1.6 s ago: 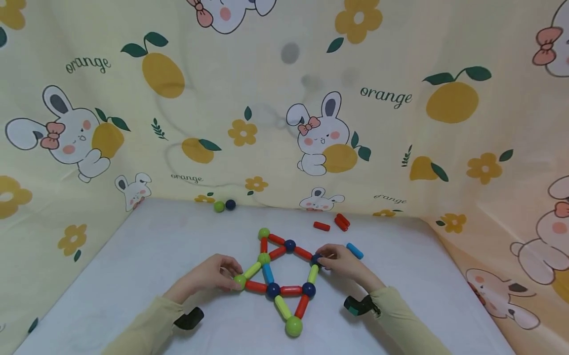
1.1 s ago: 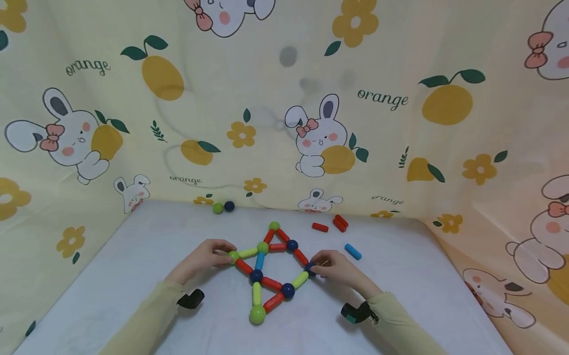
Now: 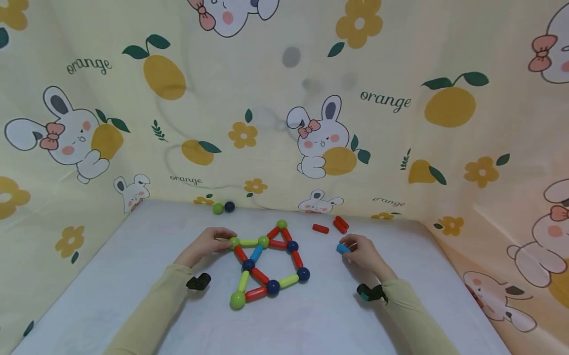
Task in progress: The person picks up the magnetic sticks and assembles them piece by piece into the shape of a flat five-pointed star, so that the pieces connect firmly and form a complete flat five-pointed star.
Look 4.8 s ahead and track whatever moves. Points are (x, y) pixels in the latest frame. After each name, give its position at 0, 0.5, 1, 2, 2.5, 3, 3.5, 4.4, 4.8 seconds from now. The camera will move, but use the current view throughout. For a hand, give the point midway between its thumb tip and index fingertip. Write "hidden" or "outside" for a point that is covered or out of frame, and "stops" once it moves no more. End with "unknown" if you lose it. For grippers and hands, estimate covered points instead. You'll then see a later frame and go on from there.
blue magnetic stick: (343, 248) (311, 248) stops
red magnetic stick: (321, 229) (321, 229) (321, 229) (319, 228) (329, 238) (318, 266) stops
right hand: (346, 249) (313, 247) (310, 243) (327, 228) (335, 235) (324, 261) (323, 261) (329, 261) (321, 276)

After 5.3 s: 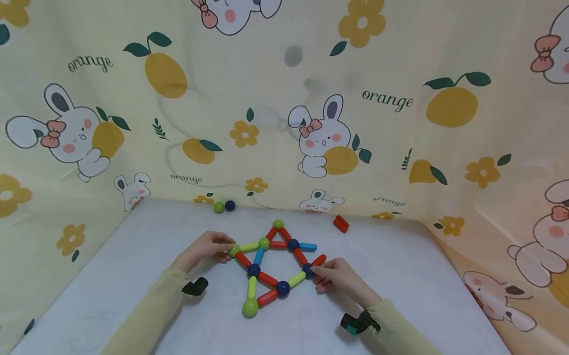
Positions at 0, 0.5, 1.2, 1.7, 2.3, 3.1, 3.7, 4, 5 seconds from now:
magnetic stick and ball star frame: (271, 264) (285, 270) (296, 274) (296, 276) (294, 276) (289, 283) stops
blue magnetic stick: (308, 247) (294, 235) (283, 238) (268, 244) stops
red magnetic stick: (319, 260) (310, 239) (298, 234) (282, 235) stops
green magnetic ball: (219, 207) (219, 207) (219, 207) (219, 207) (219, 207) (219, 207) (225, 212) (230, 220) (264, 237)
left hand: (239, 245) (254, 285) (282, 313) (284, 307) (241, 213) (227, 205) (231, 212) (238, 218) (270, 232)
right hand: (316, 271) (322, 248) (325, 257) (323, 257) (320, 256) (314, 260) stops

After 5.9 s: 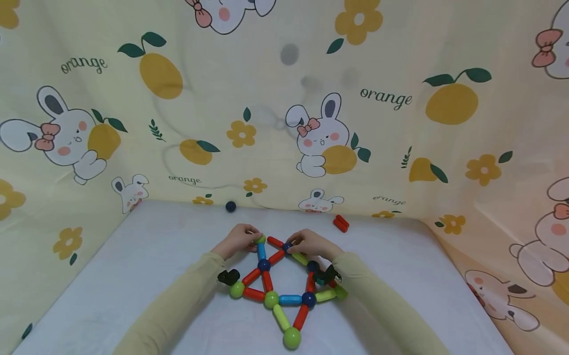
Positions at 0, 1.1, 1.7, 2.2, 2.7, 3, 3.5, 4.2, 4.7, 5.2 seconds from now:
magnetic stick and ball star frame: (289, 285) (286, 286) (287, 287) (287, 286) (285, 283) (282, 280) (276, 277) stops
blue magnetic stick: (261, 252) (261, 252) (261, 252) (261, 252) (265, 250) (276, 242) stops
red magnetic stick: (276, 243) (273, 244) (273, 245) (273, 245) (277, 243) (290, 241) stops
green magnetic ball: (261, 240) (260, 239) (260, 240) (259, 240) (265, 237) (281, 231) (287, 231) stops
red magnetic stick: (340, 225) (340, 225) (340, 225) (340, 225) (340, 225) (340, 225) (340, 224) (339, 223) (337, 231) (326, 244)
left hand: (266, 234) (267, 234) (267, 234) (258, 260) (249, 273) (247, 251) (248, 242) stops
right hand: (292, 246) (283, 243) (288, 243) (292, 246) (295, 245) (306, 246) (336, 224) (340, 223) (339, 231) (329, 244)

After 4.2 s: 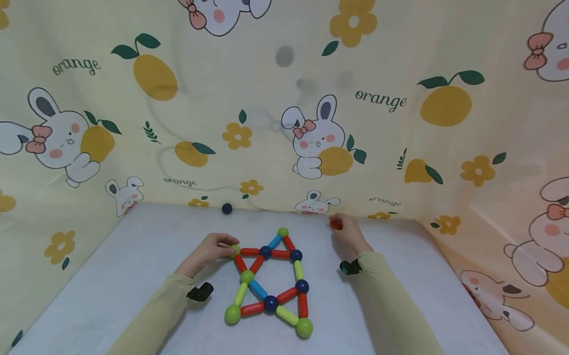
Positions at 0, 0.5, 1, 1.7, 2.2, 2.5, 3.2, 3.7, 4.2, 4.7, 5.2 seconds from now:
red magnetic stick: (336, 225) (333, 233) (323, 246) (311, 260) stops
red magnetic stick: (339, 222) (339, 222) (339, 222) (339, 222) (339, 222) (339, 222) (335, 223) (334, 226) (334, 231) (327, 263) (318, 279)
right hand: (336, 224) (336, 232) (326, 246) (313, 260) (327, 239) (343, 223) (343, 223) (342, 226) (341, 231) (335, 260) (326, 275)

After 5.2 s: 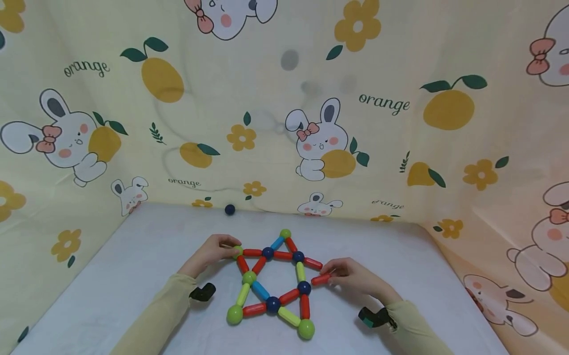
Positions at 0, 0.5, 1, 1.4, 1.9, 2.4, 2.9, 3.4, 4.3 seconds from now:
magnetic stick and ball star frame: (275, 281) (275, 280) (275, 281) (274, 280) (274, 280) (280, 275) (285, 272) (289, 276) (292, 279)
blue magnetic stick: (277, 244) (277, 244) (277, 244) (277, 244) (277, 244) (271, 241) (256, 253) (252, 277) hidden
red magnetic stick: (292, 245) (292, 245) (292, 245) (292, 245) (292, 245) (286, 240) (265, 242) (253, 262) (256, 272)
green magnetic ball: (285, 234) (285, 234) (285, 234) (285, 234) (285, 234) (277, 230) (249, 241) (237, 270) (242, 284)
red magnetic stick: (313, 263) (313, 263) (313, 263) (313, 263) (313, 263) (310, 253) (289, 237) (270, 243) (268, 249)
red magnetic stick: (320, 280) (318, 282) (318, 280) (318, 280) (318, 280) (318, 267) (304, 241) (286, 240) (283, 243)
left hand: (246, 247) (246, 247) (245, 247) (246, 247) (245, 243) (243, 250) (250, 283) (273, 308) (273, 299)
right hand: (328, 277) (325, 276) (328, 272) (333, 277) (311, 320) (325, 305) (339, 263) (332, 245) (338, 291)

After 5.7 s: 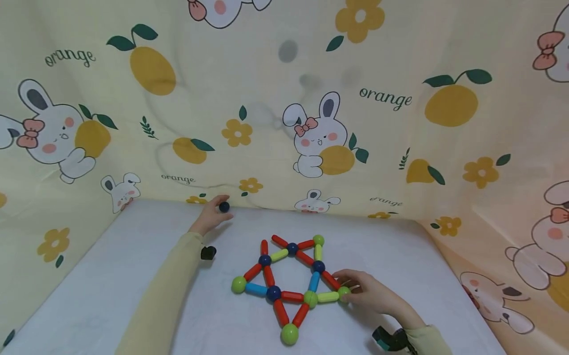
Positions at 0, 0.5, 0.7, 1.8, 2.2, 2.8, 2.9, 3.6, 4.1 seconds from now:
blue magnetic stick: (256, 290) (256, 290) (256, 290) (256, 290) (256, 290) (257, 298) stops
red magnetic stick: (252, 272) (252, 272) (252, 272) (252, 272) (252, 272) (252, 281) stops
green magnetic ball: (238, 285) (238, 285) (238, 285) (238, 285) (238, 285) (239, 296) (239, 296) (238, 298) (238, 301)
dark blue magnetic ball: (224, 207) (226, 209) (232, 215) (263, 232) (265, 235) (263, 240) stops
left hand: (236, 205) (235, 207) (238, 210) (270, 229) (273, 231) (271, 236) stops

